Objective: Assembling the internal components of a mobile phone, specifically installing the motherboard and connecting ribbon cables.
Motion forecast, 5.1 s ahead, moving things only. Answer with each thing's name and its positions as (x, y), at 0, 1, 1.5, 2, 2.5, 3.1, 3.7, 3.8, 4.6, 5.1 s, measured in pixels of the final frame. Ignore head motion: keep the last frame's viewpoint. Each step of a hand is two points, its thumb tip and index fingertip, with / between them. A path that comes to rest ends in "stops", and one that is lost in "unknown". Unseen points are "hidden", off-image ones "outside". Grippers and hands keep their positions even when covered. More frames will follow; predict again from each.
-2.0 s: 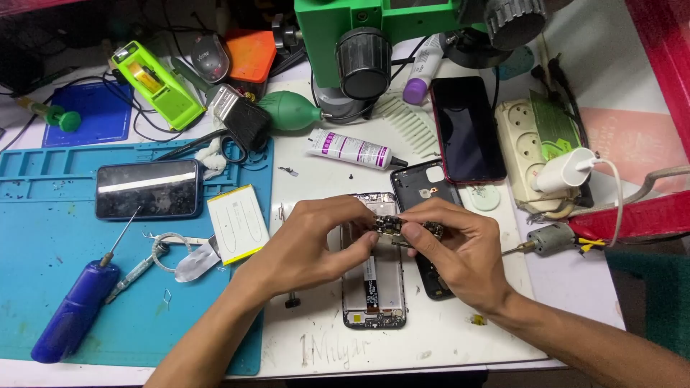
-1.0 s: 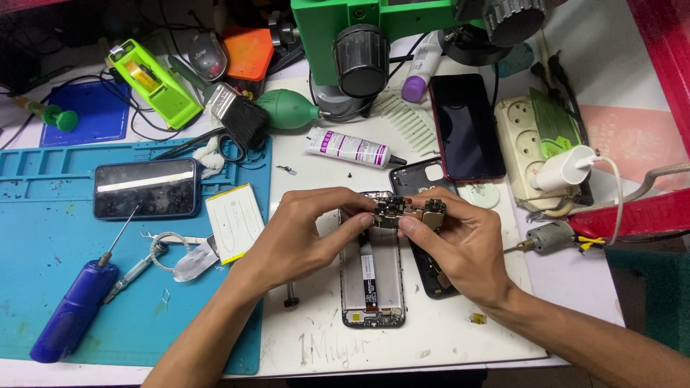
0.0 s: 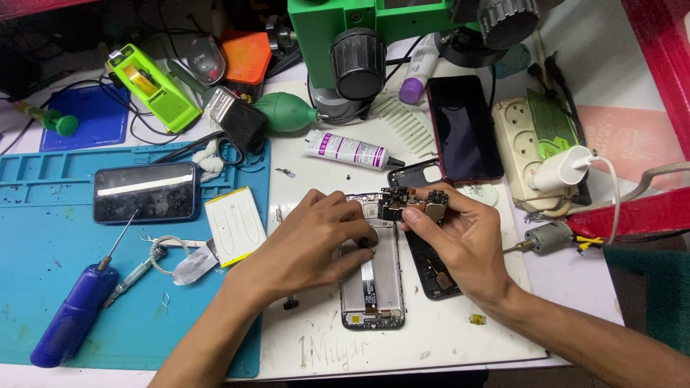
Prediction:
phone motherboard: (413, 205) (412, 206) (404, 209) (405, 211) (407, 215) (407, 215) (408, 221) (412, 213) (410, 219) (409, 219)
tiny flex cable component: (364, 244) (348, 197) (369, 205) (371, 204) (373, 204) hidden hidden hidden hidden hidden
left hand: (370, 255)/(370, 244) (353, 199)/(365, 193) (369, 213)/(368, 198) (372, 211)/(367, 197) (373, 210)/(370, 197) (373, 211)/(370, 198) (370, 211)/(368, 203) (369, 212)/(368, 204) (374, 213)/(372, 205) (374, 212)/(375, 204)
right hand: (406, 216)/(405, 199) (405, 213)/(406, 195) (396, 221)/(397, 199) (393, 226)/(400, 202) (394, 234)/(400, 210) (393, 235)/(401, 210) (400, 234)/(407, 212) (402, 227)/(410, 205) (404, 230)/(414, 214) (403, 230)/(415, 215)

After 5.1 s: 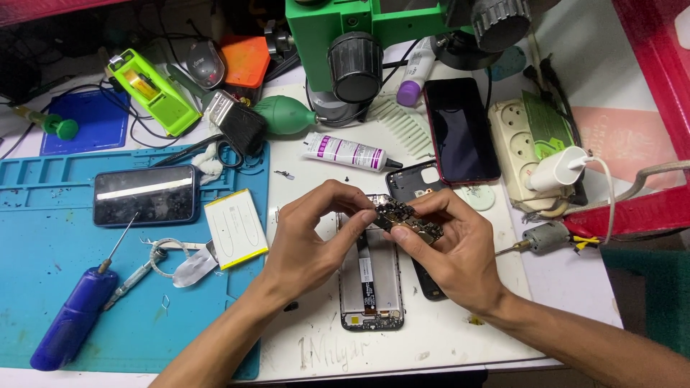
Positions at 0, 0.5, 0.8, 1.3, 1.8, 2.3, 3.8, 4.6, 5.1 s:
phone motherboard: (406, 220) (404, 223) (405, 225) (408, 213) (408, 202) (380, 203) (367, 215) stops
tiny flex cable component: hidden hidden hidden (373, 212) (374, 194) hidden hidden hidden hidden
left hand: (371, 214)/(372, 206) (363, 222)/(363, 205) (362, 226)/(362, 212) (347, 200)/(362, 183) (377, 218)/(388, 207) (390, 233)/(373, 192) (341, 194)/(345, 198) (334, 190)/(338, 193) (347, 204)/(348, 198)
right hand: (400, 231)/(412, 216) (398, 238)/(407, 221) (400, 238)/(408, 221) (395, 226)/(402, 208) (398, 221)/(402, 193) (426, 268)/(382, 186) (383, 237)/(384, 192) (379, 230)/(380, 190) (378, 230)/(377, 190)

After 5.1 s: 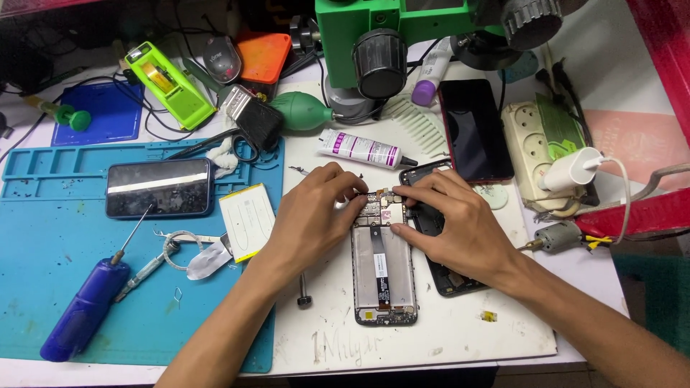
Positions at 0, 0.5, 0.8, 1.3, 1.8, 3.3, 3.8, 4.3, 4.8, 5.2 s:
phone motherboard: (381, 209) (382, 210) (382, 211) (384, 216) (384, 217) (408, 218) (408, 219) (413, 218) (408, 210) (410, 232)
left hand: (364, 200)/(365, 194) (365, 199)/(365, 197) (360, 198)/(364, 194) (360, 216)/(365, 207) (360, 220)/(366, 213) (393, 221)/(403, 218) (393, 223)/(403, 218) (389, 218)/(402, 211) (386, 210)/(396, 206) (390, 215)/(403, 218)
right hand: (394, 226)/(395, 187) (398, 231)/(402, 189) (398, 230)/(402, 191) (397, 229)/(407, 211) (401, 228)/(400, 209) (414, 219)/(420, 239) (417, 222)/(420, 241) (419, 216)/(424, 220) (427, 208)/(436, 196) (423, 230)/(395, 200)

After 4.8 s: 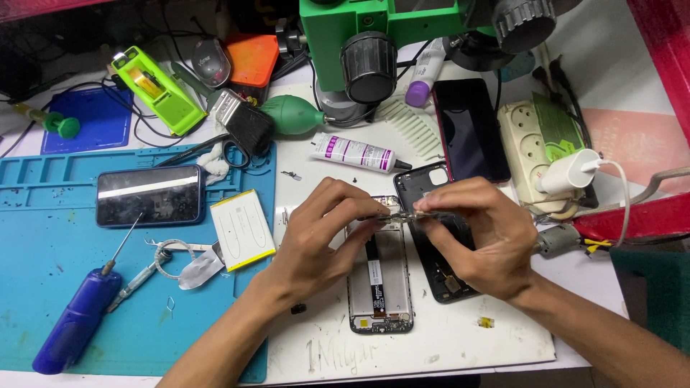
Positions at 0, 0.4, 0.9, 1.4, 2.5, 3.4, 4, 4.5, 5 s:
phone motherboard: (399, 218) (401, 242) (402, 214) (396, 216) (391, 221) (397, 203) (414, 197) (416, 200) (416, 206)
left hand: (377, 218)/(386, 215) (381, 224)/(393, 228) (369, 211)/(377, 200) (381, 229)/(398, 219) (378, 233)/(398, 215) (334, 194)/(345, 180) (395, 231)/(386, 225) (387, 228)/(391, 212) (382, 230)/(390, 213)
right hand: (419, 215)/(428, 203) (416, 238)/(387, 206) (408, 231)/(415, 183) (400, 234)/(403, 184) (396, 238)/(395, 190) (406, 218)/(410, 174) (416, 208)/(443, 182) (413, 218)/(439, 205) (409, 222)/(435, 211)

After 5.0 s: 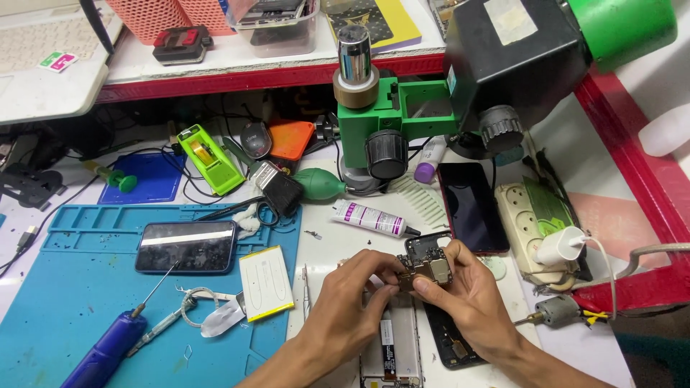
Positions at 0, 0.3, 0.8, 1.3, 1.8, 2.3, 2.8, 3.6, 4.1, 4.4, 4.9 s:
phone motherboard: (425, 268) (424, 268) (423, 272) (420, 275) (423, 266) (419, 266) (415, 277) (414, 279) (412, 281) stops
tiny flex cable component: hidden hidden hidden hidden hidden (384, 262) (399, 267) (401, 270) stops
left hand: (395, 288)/(402, 273) (394, 286)/(398, 265) (395, 289)/(400, 264) (391, 291)/(397, 267) (389, 289)/(401, 261) (378, 263)/(381, 252) (390, 272)/(395, 262) (397, 281)/(402, 266) (398, 282)/(400, 266) (395, 284)/(398, 264) (401, 288)/(399, 263)
right hand: (418, 283)/(442, 275) (419, 281)/(446, 277) (419, 284)/(447, 281) (416, 288)/(447, 285) (421, 279)/(447, 272) (421, 278)/(443, 265) (418, 288)/(440, 269) (418, 295)/(437, 273) (416, 293)/(431, 272) (418, 296)/(429, 274) (419, 298)/(430, 276)

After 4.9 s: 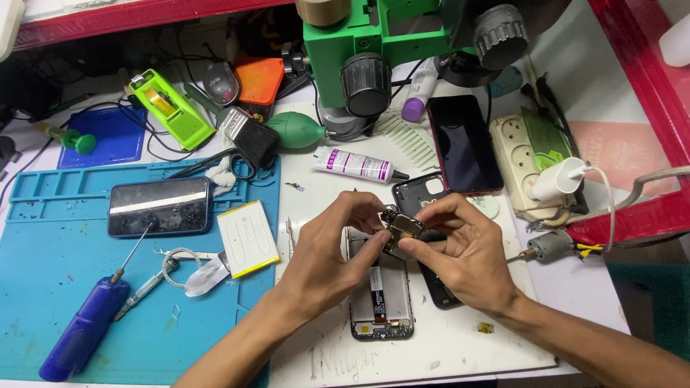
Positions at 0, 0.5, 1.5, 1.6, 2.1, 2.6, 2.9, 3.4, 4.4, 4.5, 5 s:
phone motherboard: (400, 231) (403, 219) (374, 215) (373, 215) (372, 216) stops
tiny flex cable component: (384, 220) (376, 208) hidden hidden hidden hidden hidden (326, 213) (328, 211) stops
left hand: (387, 234)/(383, 207) (360, 203)/(369, 197) (353, 193)/(359, 187) (354, 194)/(360, 188) (351, 202)/(357, 198) (350, 203)/(359, 200) (324, 188)/(349, 190) (303, 188)/(316, 194) (323, 218)/(326, 211) (323, 219)/(326, 212) (325, 217)/(333, 207)
right hand: (408, 243)/(419, 220) (411, 226)/(428, 204) (401, 224)/(401, 188) (403, 225)/(398, 192) (401, 224)/(392, 196) stops

